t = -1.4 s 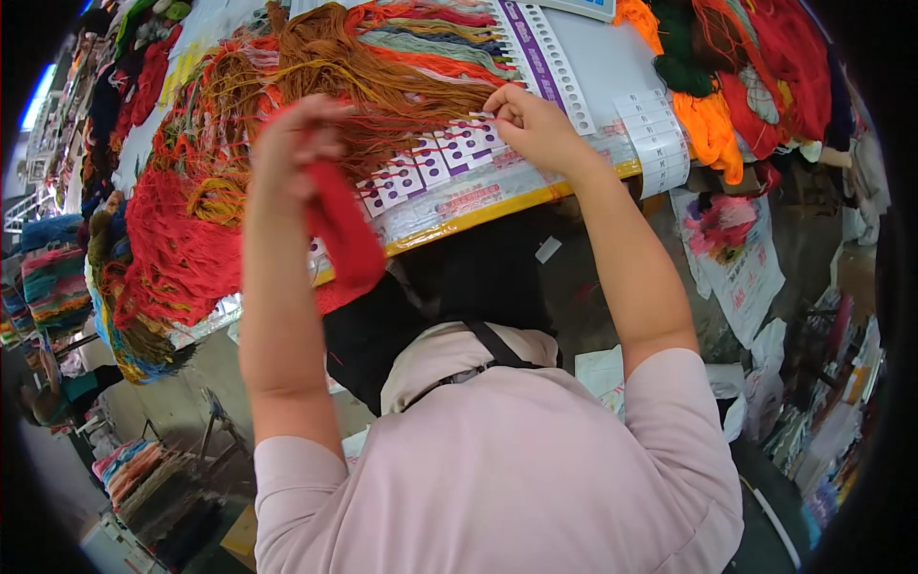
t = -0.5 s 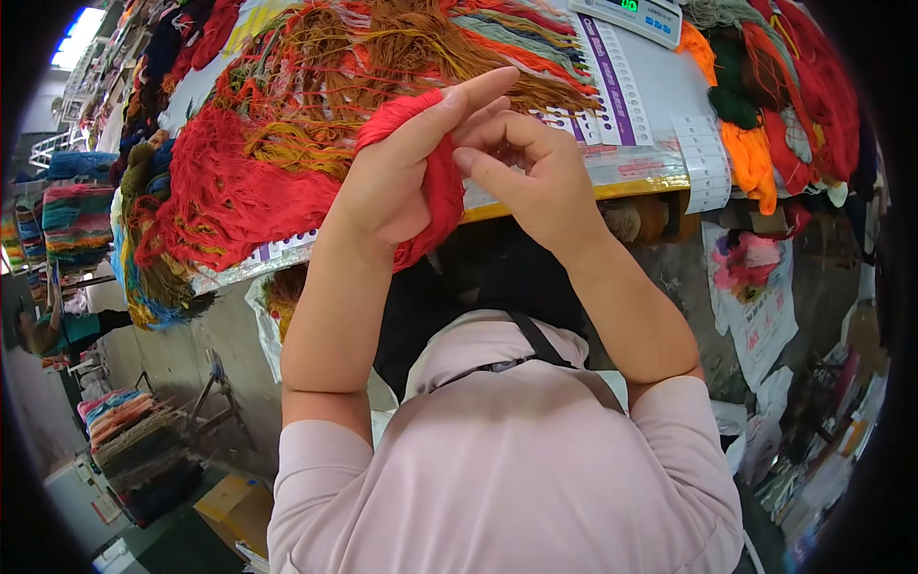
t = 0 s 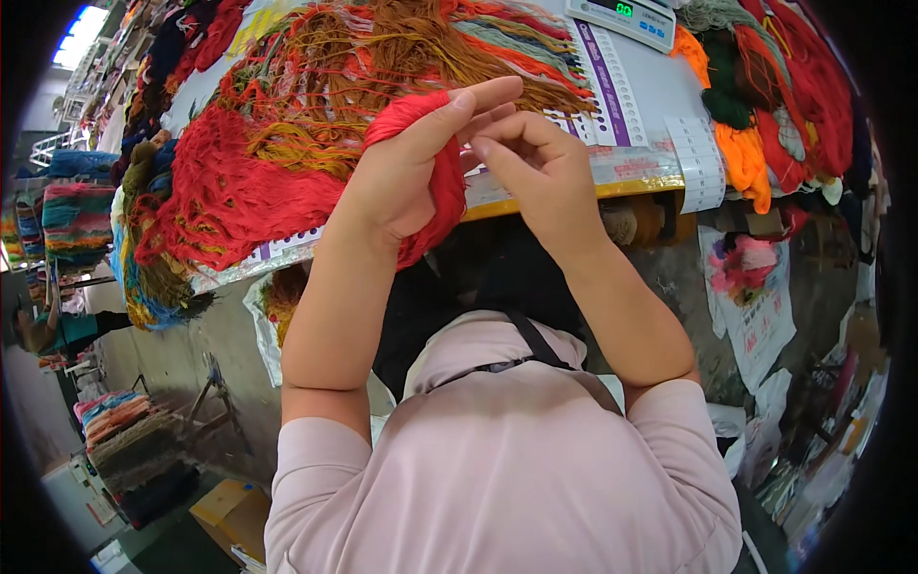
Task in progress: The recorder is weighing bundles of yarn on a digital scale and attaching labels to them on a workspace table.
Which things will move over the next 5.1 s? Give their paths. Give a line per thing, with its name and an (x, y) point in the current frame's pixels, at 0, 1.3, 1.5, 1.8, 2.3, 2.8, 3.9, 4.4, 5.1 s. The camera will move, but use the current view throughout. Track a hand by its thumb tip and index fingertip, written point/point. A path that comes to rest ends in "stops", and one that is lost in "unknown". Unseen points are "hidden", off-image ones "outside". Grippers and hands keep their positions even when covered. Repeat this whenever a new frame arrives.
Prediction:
large red yarn hank: (435, 161) (528, 113) (526, 112) (507, 157) (443, 174) (363, 132) (397, 199) (501, 167) (549, 109)
left hand: (462, 95)/(508, 90) (584, 128)/(585, 136) (570, 118)/(573, 125) (531, 87)/(546, 87) (468, 68)/(471, 78) (365, 44)/(392, 48) (372, 100)/(411, 120) (546, 96)/(557, 92) (601, 127)/(604, 137)
right hand: (483, 152)/(480, 143) (592, 124)/(587, 113) (594, 123)/(589, 113) (600, 117)/(594, 109) (593, 127)/(589, 118) (569, 112)/(566, 110) (639, 126)/(623, 117) (661, 116)/(655, 113) (615, 124)/(611, 113)

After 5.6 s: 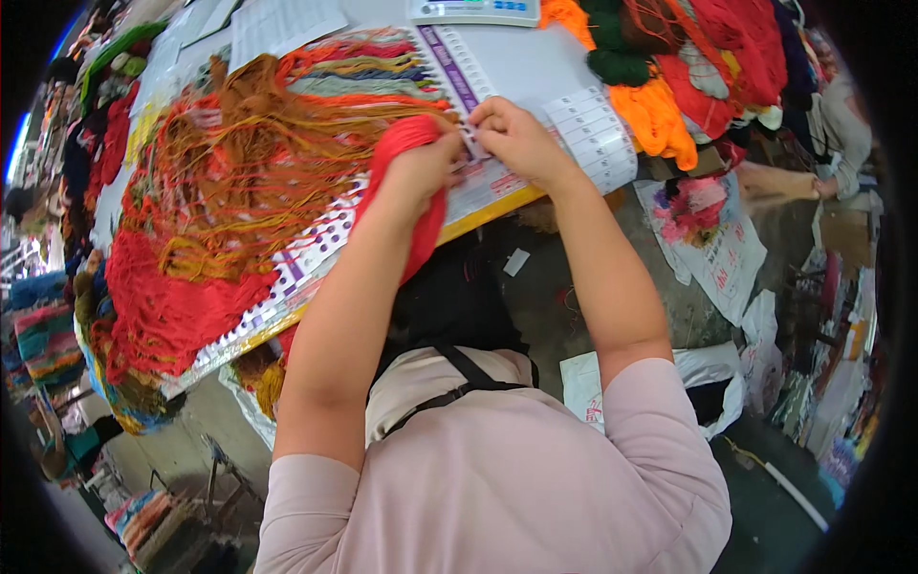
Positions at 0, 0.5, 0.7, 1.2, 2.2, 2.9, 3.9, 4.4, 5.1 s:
large red yarn hank: (404, 141) (412, 135) (385, 143) (173, 301) (271, 381) (280, 365) (276, 358) (264, 365) (263, 374)
white numbered label sheet: (594, 138) (594, 138) (594, 138) (594, 138) (445, 292) (422, 263) (418, 263) (413, 293) (415, 343)
left hand: (456, 132)/(460, 140) (473, 133)/(482, 133) (442, 128)/(449, 137) (114, 218)/(108, 208) (336, 385)/(297, 295) (340, 354)/(324, 311) (331, 332)/(320, 324) (320, 349)/(316, 338) (315, 372)/(296, 339)
right hand: (478, 136)/(473, 127) (484, 118)/(478, 107) (480, 130)/(475, 117) (497, 136)/(507, 117) (413, 387)/(409, 414) (400, 342)/(380, 313) (380, 315)/(375, 303) (401, 329)/(411, 326) (329, 373)/(341, 365)

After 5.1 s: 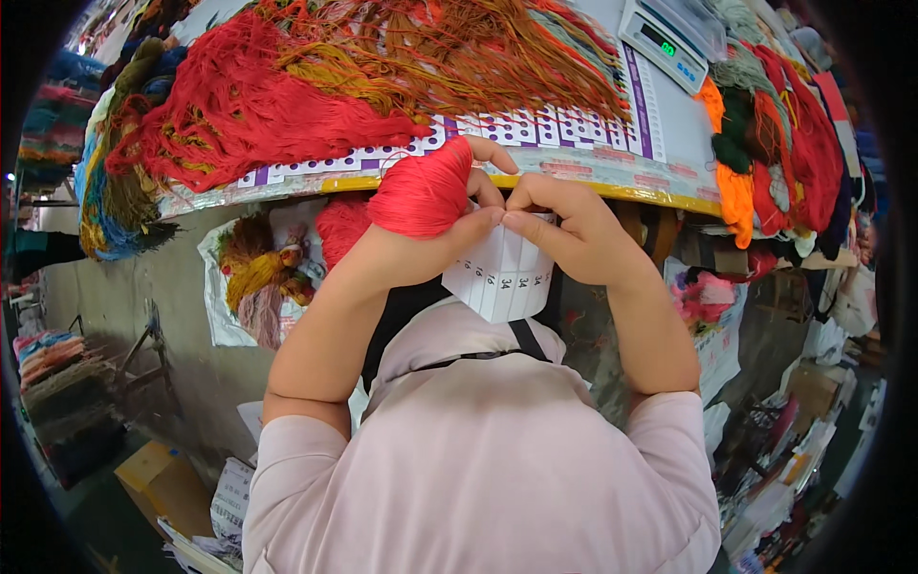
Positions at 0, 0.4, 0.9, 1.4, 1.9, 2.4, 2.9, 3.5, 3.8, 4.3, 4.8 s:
large red yarn hank: (420, 192) (416, 177) (322, 164) (163, 213) (379, 231) (406, 235) (404, 220) (406, 217) (399, 219) stops
white numbered label sheet: (499, 273) (508, 273) (442, 227) (298, 213) (491, 222) (493, 247) (501, 226) (498, 232) (500, 232) (499, 228) (500, 214)
white label piece numbered 34: hidden hidden (534, 194) (388, 39) stops
left hand: (497, 216)/(504, 173) (493, 197)/(501, 162) (391, 159)/(390, 171) (212, 177)/(217, 176) (464, 254)/(459, 179) (489, 243)/(487, 230) (489, 200)/(481, 210) (490, 196)/(484, 194) (486, 192)/(480, 197) (484, 183)/(481, 183) (480, 217)/(486, 226)
right hand: (513, 224)/(523, 224) (515, 203)/(523, 204) (529, 135)/(531, 138) outside (518, 240)/(517, 198) (528, 246)/(531, 238) (528, 200)/(526, 215) (526, 199)/(521, 217) (526, 197)/(523, 214) (507, 187)/(504, 190) (531, 218)/(521, 218)

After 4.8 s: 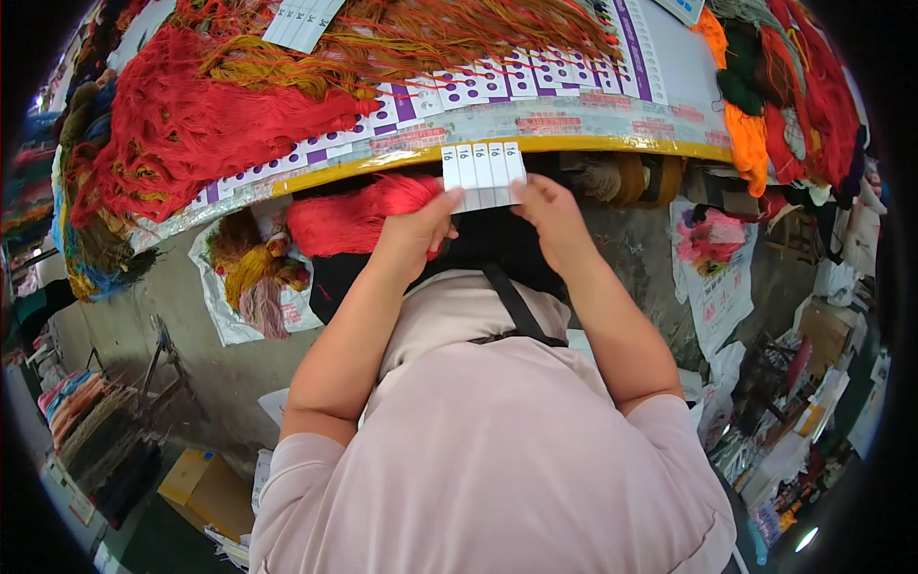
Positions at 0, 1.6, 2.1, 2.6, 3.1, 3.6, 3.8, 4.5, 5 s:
large red yarn hank: (361, 215) (420, 207) (457, 201) (453, 194) (445, 192) (185, 285) (207, 278) (259, 249) (230, 254)
white numbered label sheet: (483, 175) (566, 189) (563, 169) (559, 168) (559, 178) (554, 162) stops
left hand: (453, 192)/(463, 199) (514, 190)/(510, 189) (524, 204)/(545, 163) (508, 203)/(530, 157) (508, 192)/(537, 156) (79, 312)/(77, 276) (109, 315)/(112, 304) (256, 259)/(299, 181) (281, 281)/(216, 172)
right hand: (514, 182)/(504, 183) (576, 185)/(567, 189) (561, 162)/(552, 163) (578, 142)/(564, 150) (554, 210)/(546, 204) (601, 258)/(603, 254) (536, 221)/(527, 217) (319, 285)/(322, 258) (303, 268)/(294, 252)

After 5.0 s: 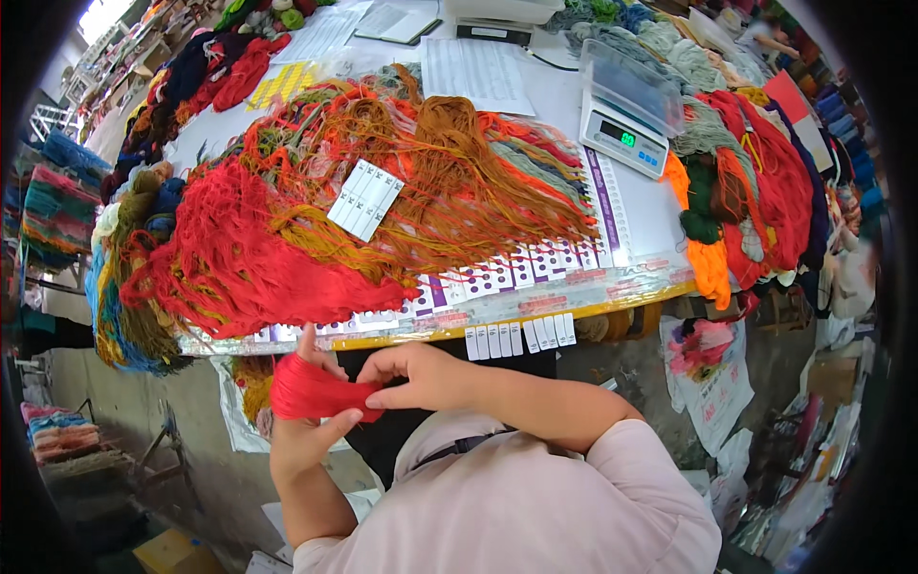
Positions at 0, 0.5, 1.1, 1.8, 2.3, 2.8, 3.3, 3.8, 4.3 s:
large red yarn hank: (318, 390) (255, 370) (258, 386) (180, 499) (275, 385) (275, 394) (249, 403) (241, 381) (281, 387)
small red yarn bundle: hidden hidden hidden (604, 132) (615, 105) (621, 89) (641, 97) stops
left hand: (362, 416)/(311, 329) (279, 419)/(259, 321) (134, 447)/(142, 463) (144, 414)/(149, 425) (204, 388)/(208, 406) (214, 379)/(216, 394) (151, 389)/(155, 398) (174, 386)/(176, 396) (188, 375)/(192, 393)
right hand: (372, 407)/(363, 395) (316, 385)/(309, 378) (611, 51)/(606, 54) unknown

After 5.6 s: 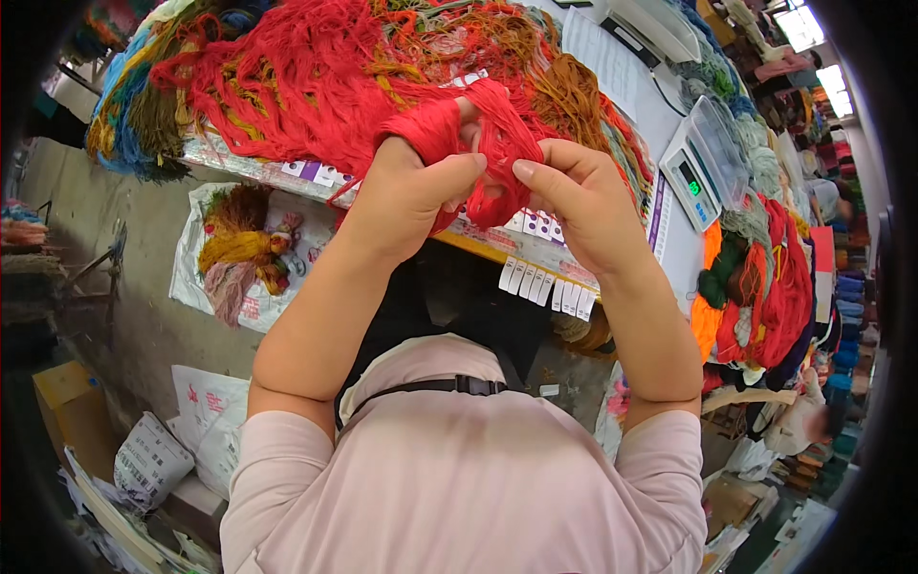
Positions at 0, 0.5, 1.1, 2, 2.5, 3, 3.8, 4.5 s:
large red yarn hank: (427, 132) (430, 130) (402, 146) (183, 273) (258, 240) (260, 235) (261, 248) (296, 242)
small red yarn bundle: (502, 151) (504, 149) (596, 116) (765, 182) (732, 163) (710, 152) (711, 151) (722, 151)
left hand: (481, 162)/(490, 135) (489, 165)/(500, 122) (398, 161)/(441, 166) (115, 251)/(120, 235) (175, 224)/(178, 213) (170, 210)/(174, 200) (164, 209)/(170, 207) (205, 192)/(210, 199)
right hand: (522, 169)/(506, 169) (520, 162)/(509, 153) (705, 63)/(688, 76) unknown

